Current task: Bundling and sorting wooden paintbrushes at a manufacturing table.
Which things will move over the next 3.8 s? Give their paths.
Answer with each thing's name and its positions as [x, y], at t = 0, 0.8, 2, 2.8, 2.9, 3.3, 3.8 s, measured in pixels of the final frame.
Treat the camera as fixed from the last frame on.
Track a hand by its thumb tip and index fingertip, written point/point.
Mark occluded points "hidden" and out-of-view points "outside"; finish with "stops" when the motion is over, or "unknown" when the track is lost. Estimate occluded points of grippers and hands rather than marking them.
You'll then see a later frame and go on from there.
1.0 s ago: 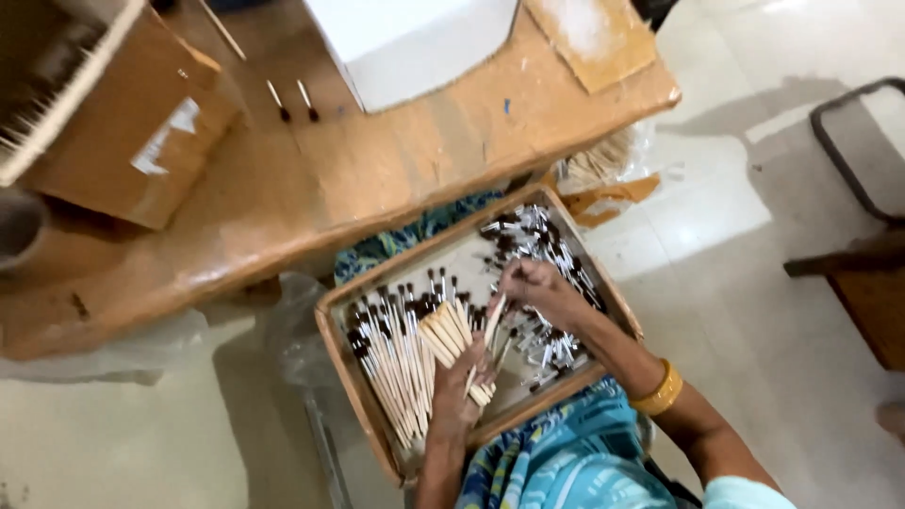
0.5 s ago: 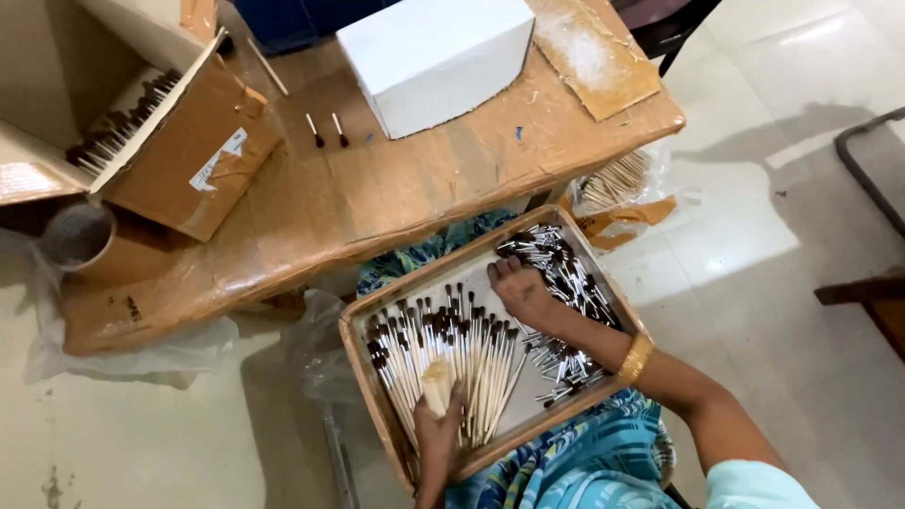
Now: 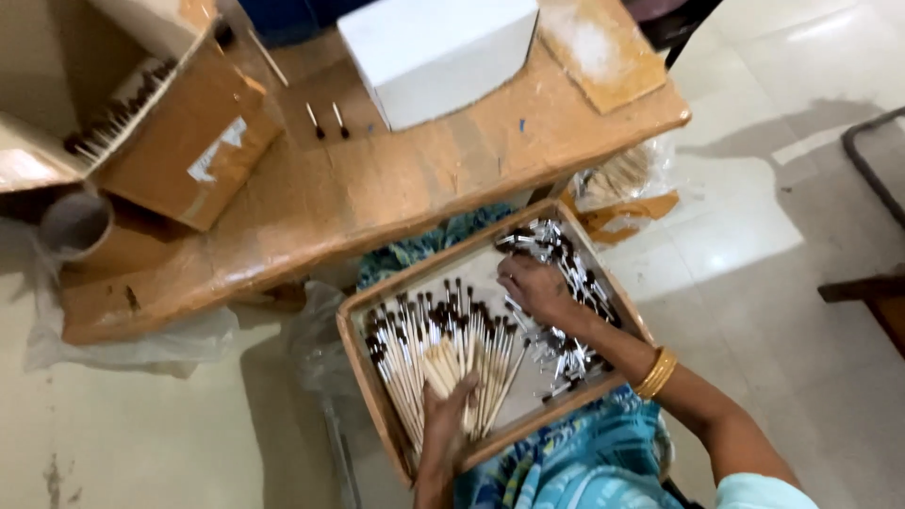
bundle of bare wooden handles: [444, 373] [486, 384] [448, 377] [440, 399] [443, 389] [480, 375] [446, 375]
left hand: [473, 374]/[456, 364] [493, 383]/[490, 370] [475, 371]/[472, 358] [458, 385]/[456, 380] [460, 385]/[438, 388] [500, 388]/[486, 380] [471, 366]/[469, 354]
right hand: [501, 284]/[507, 275] [503, 316]/[501, 324] [500, 303]/[495, 311] [612, 203]/[603, 218] [601, 212]/[596, 232] [519, 245]/[519, 243] [507, 264]/[511, 256]

